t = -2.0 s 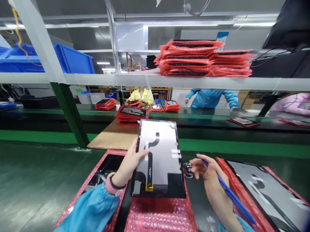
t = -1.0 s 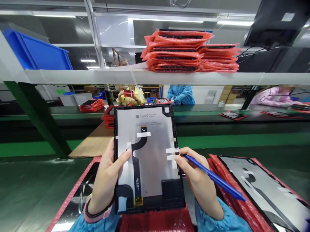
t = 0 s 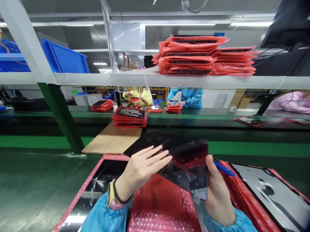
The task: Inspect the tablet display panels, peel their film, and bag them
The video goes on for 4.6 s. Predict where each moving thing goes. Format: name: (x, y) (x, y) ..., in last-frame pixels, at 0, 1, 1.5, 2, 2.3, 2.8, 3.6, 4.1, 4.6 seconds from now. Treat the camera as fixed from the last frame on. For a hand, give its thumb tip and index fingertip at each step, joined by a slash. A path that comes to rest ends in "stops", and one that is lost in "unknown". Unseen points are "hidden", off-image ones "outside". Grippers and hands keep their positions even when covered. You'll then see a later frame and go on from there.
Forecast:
blue pen: (222, 168) (221, 183) (200, 193) (206, 199) (208, 199) (224, 209) (227, 207) (211, 206) (188, 192)
tablet display panel with film: (172, 160) (165, 150) (145, 140) (147, 140) (148, 144) (143, 157) (143, 166) (149, 177) (151, 176)
left hand: (156, 161)/(174, 157) (128, 139)/(130, 139) (105, 146)/(111, 147) (105, 141)/(112, 141) (107, 141)/(113, 140) (109, 140)/(110, 144) (110, 140)/(110, 146) (122, 143)/(128, 152) (123, 149)/(130, 158)
right hand: (208, 152)/(186, 159) (211, 160)/(183, 146) (170, 179)/(186, 144) (179, 184)/(186, 148) (178, 182)/(179, 158) (180, 180)/(179, 180) (179, 176)/(182, 210) (169, 180)/(163, 176) (164, 189)/(179, 149)

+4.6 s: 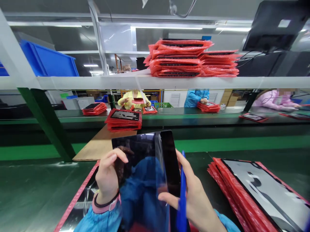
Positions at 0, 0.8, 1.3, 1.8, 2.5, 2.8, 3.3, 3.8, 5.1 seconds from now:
blue pen: (183, 193) (208, 183) (225, 175) (217, 167) (208, 166) (205, 167) (207, 168) (207, 166) (214, 165)
tablet display panel with film: (145, 180) (154, 194) (164, 191) (170, 188) (160, 188) (159, 189) (161, 191) (160, 189) (165, 191)
left hand: (116, 155)/(124, 163) (132, 182)/(146, 187) (140, 186)/(107, 159) (152, 197)/(132, 162) (152, 207)/(159, 164) (155, 209)/(145, 147) (164, 214)/(143, 148) (155, 207)/(141, 149) (151, 174)/(141, 137)

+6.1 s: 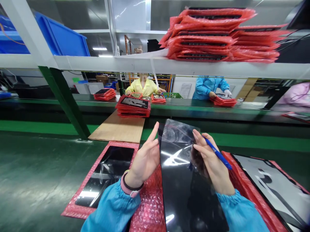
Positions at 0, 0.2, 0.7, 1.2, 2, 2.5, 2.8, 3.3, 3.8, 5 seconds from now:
blue pen: (217, 152) (206, 156) (184, 166) (198, 159) (217, 179) (208, 192) (199, 193) (206, 189) (229, 186) (204, 156)
tablet display panel with film: (186, 177) (179, 186) (166, 199) (169, 192) (107, 179) (108, 178) (109, 173) stops
tablet display panel with film: hidden hidden hidden hidden (166, 185) (166, 185) (166, 185) (166, 185) (166, 173) (159, 136)
red bubble-wrap bag: (150, 200) (150, 200) (150, 200) (174, 204) (107, 184) (108, 181) (105, 171) stops
left hand: (159, 140)/(159, 123) (155, 144)/(151, 130) (149, 169)/(142, 170) (146, 159)/(141, 165) (102, 167)/(103, 158) (109, 160)/(106, 154) (144, 178)/(144, 172) (151, 169)/(148, 162) (159, 165)/(158, 149) (150, 137)/(148, 132)
right hand: (194, 145)/(203, 135) (190, 149)/(194, 141) (177, 158)/(181, 154) (192, 151)/(190, 151) (205, 161)/(190, 158) (178, 185)/(190, 197) (176, 188)/(187, 198) (179, 181)/(187, 188) (208, 162)/(198, 158) (184, 142)/(186, 132)

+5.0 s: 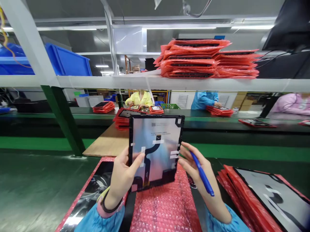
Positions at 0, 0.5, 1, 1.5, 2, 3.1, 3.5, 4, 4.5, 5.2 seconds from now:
blue pen: (201, 173) (209, 181) (219, 191) (228, 194) (196, 187) (221, 200) (218, 204) (235, 213) (231, 215) (227, 218)
tablet display panel with film: (155, 151) (169, 164) (173, 160) (166, 158) (143, 147) (151, 147) (151, 149) (146, 168) (148, 176) (152, 188)
left hand: (144, 153)/(143, 148) (162, 183)/(177, 178) (155, 171)/(159, 177) (128, 147)/(129, 150) (107, 174)/(111, 177) (111, 145)/(114, 146) (111, 146)/(114, 146) (108, 144)/(109, 149) unknown

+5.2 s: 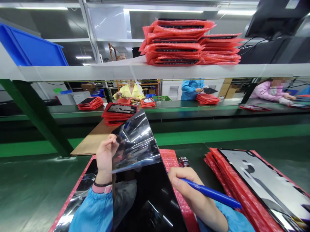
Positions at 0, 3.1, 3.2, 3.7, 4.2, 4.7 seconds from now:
blue pen: (208, 192) (212, 161) (209, 159) (203, 154) (201, 148) (203, 150)
tablet display panel with film: (143, 177) (168, 175) (167, 174) (163, 175) (163, 176) (164, 180)
right hand: (170, 177)/(179, 194) (187, 149)/(201, 147) (186, 148)/(199, 145) (178, 145)/(189, 140) (183, 144)/(188, 136) (183, 143)/(189, 139)

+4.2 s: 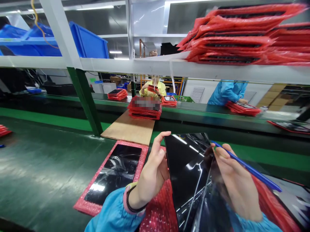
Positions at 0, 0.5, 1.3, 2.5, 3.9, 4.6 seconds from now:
blue pen: (246, 166) (249, 170) (240, 166) (211, 179) (242, 204) (219, 216)
tablet display panel with film: (196, 184) (196, 187) (195, 186) (178, 202) (115, 179) (118, 178)
red bubble-wrap bag: (161, 203) (161, 203) (161, 203) (177, 207) (114, 182) (118, 183)
left hand: (165, 148)/(169, 134) (167, 142)/(166, 130) (163, 144)/(169, 133) (156, 179)/(151, 178) (109, 176)/(110, 164) (153, 181)/(152, 177)
right hand: (220, 155)/(226, 147) (220, 155)/(228, 151) (210, 155)/(219, 146) (195, 171)/(200, 166) (219, 175)/(207, 175) (188, 201)/(201, 218)

